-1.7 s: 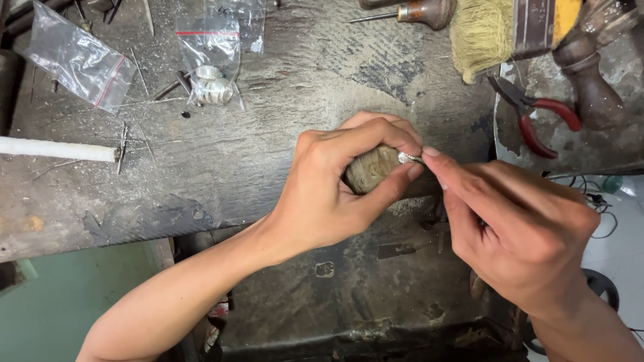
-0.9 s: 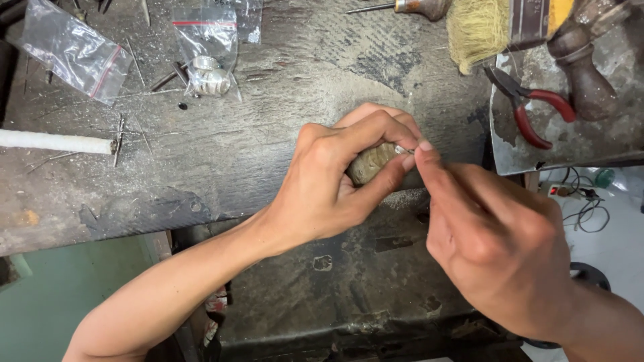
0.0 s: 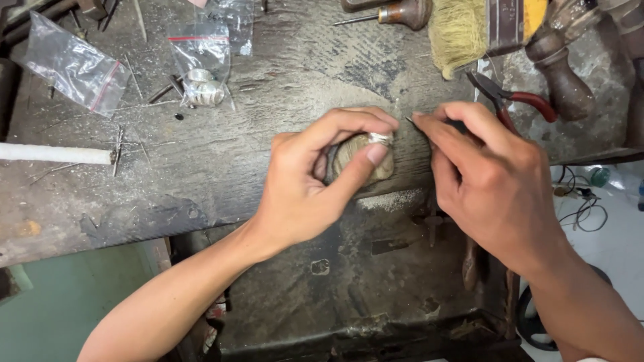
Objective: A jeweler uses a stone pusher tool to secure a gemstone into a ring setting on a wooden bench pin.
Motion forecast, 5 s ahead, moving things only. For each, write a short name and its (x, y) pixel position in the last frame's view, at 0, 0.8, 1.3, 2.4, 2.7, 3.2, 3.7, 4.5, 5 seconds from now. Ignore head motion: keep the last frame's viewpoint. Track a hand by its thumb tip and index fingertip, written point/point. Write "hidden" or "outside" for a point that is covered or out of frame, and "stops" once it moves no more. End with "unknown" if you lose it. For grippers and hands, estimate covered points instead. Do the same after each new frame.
silver ring: (379, 139) (375, 128) (381, 133) (389, 149) stops
thin metal pick with dark handle: (414, 123) (410, 113) (414, 114) (416, 113) (424, 118) (417, 154) (402, 152) stops
left hand: (381, 151)/(388, 128) (377, 141)/(378, 112) (383, 144)/(386, 123) (391, 162)/(395, 145) (394, 158)/(399, 144) (394, 161)/(400, 141) (394, 159)/(395, 144) stops
right hand: (441, 136)/(420, 112) (431, 123)/(421, 112) (442, 133)/(422, 110) (436, 123)/(423, 106) (445, 128)/(438, 112) (439, 159)/(430, 148) (439, 157)/(409, 147) (435, 160)/(406, 147) (431, 170)/(408, 148)

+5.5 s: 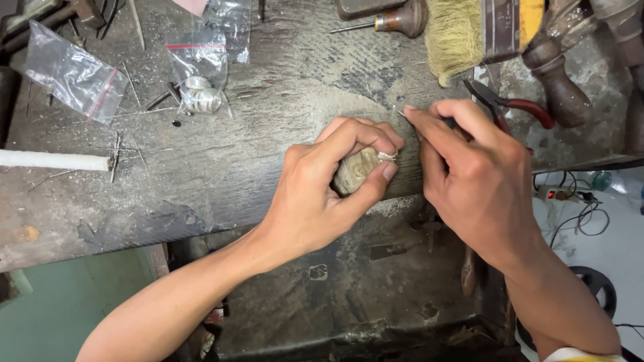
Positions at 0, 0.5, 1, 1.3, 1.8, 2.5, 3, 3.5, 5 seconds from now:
thin metal pick with dark handle: (404, 116) (403, 109) (406, 113) (405, 114) (410, 162) (394, 159) stops
right hand: (427, 133)/(412, 108) (427, 122)/(415, 107) (431, 130)/(416, 107) (430, 131)/(413, 109) (430, 168)/(423, 158) (431, 164)/(399, 153) (431, 167)/(399, 154) (432, 171)/(397, 157) (423, 176)/(398, 158)

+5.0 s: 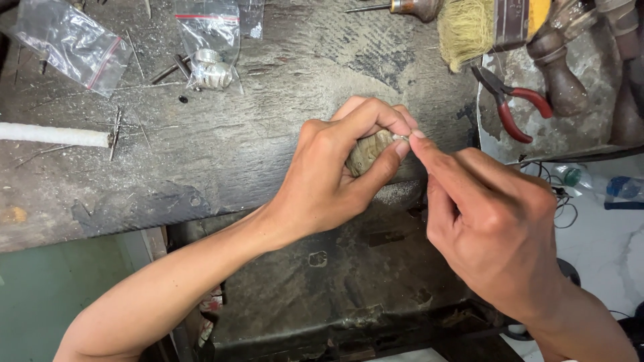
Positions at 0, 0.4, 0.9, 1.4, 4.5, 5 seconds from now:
left hand: (405, 145)/(408, 138) (402, 146)/(408, 142) (399, 146)/(407, 140) (403, 147)/(407, 132) (395, 137)/(403, 124) (395, 136)/(404, 123)
right hand: (435, 157)/(413, 138) (435, 169)/(413, 147) (446, 174)/(411, 134) (447, 160)/(428, 136) unknown

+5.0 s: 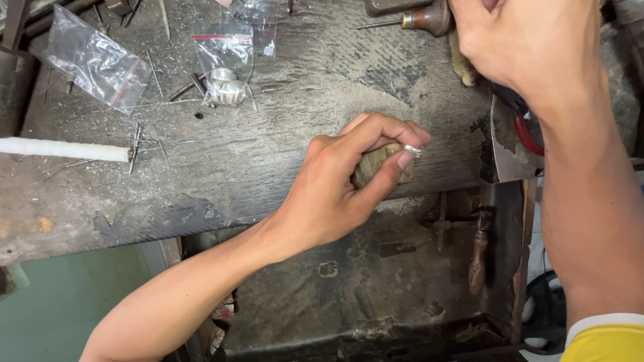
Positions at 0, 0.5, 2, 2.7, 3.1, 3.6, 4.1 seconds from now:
left hand: (407, 156)/(415, 144) (407, 156)/(417, 143) (411, 167)/(419, 151) (412, 164)/(418, 153) (412, 164)/(418, 155) (412, 162)/(418, 159) (411, 165)/(415, 154)

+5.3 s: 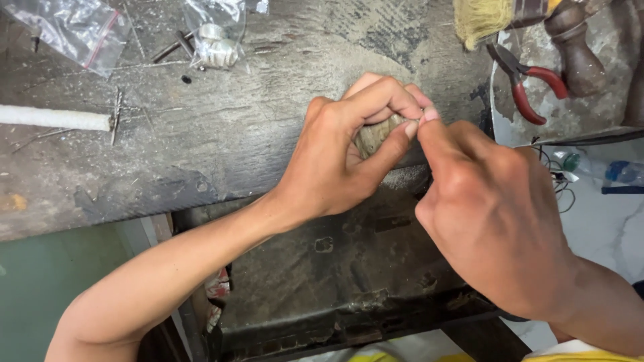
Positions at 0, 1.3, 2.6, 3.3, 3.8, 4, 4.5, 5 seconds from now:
silver ring: (415, 120) (420, 101) (413, 92) (385, 87) (389, 89) (398, 105) (406, 102) (408, 100)
thin metal pick with dark handle: hidden (444, 117) (468, 100) (461, 93) stops
stone pusher with round wooden handle: hidden hidden hidden outside outside (472, 76) (478, 149) (470, 147)
left hand: (413, 126)/(421, 127) (422, 114)/(422, 96) (405, 96)/(418, 85) (375, 81)/(395, 66) (390, 105)/(404, 66) (391, 113)/(405, 98) (394, 107)/(406, 102) (396, 105)/(407, 100)
right hand: (454, 157)/(430, 139) (445, 121)/(436, 105) (460, 102)/(434, 87) outside outside (474, 77)/(447, 28) (436, 120)/(424, 107) (434, 116)/(420, 111)

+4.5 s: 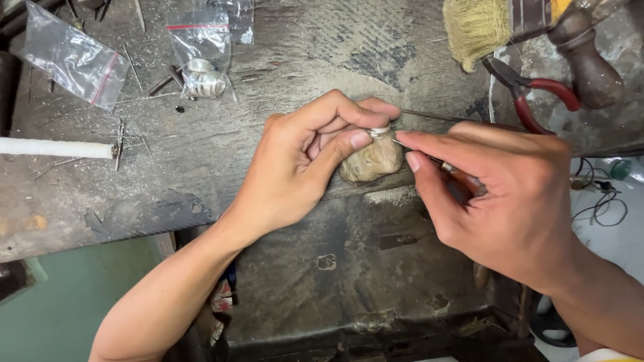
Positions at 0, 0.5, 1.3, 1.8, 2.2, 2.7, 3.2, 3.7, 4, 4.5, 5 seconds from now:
stone pusher with round wooden handle: (458, 179) (450, 177) (449, 178) (452, 175) (456, 171) (455, 169) (450, 162) (447, 156) (437, 167) (431, 171) (430, 177)
left hand: (367, 137)/(379, 132) (368, 135)/(379, 130) (372, 139)/(375, 136) (373, 139)/(371, 137) (369, 135)/(372, 136) (367, 134)/(364, 138) (364, 135)/(358, 142) (368, 136)/(359, 142) (369, 135)/(359, 145) stops
right hand: (413, 149)/(400, 135) (412, 144)/(396, 140) (411, 144)/(398, 141) (411, 142)/(396, 138) (413, 141)/(398, 136) (413, 139)/(399, 143) (408, 139)/(401, 145) (408, 135)/(399, 154) (408, 139)/(402, 154) (412, 135)/(403, 165) (414, 137)/(409, 175)

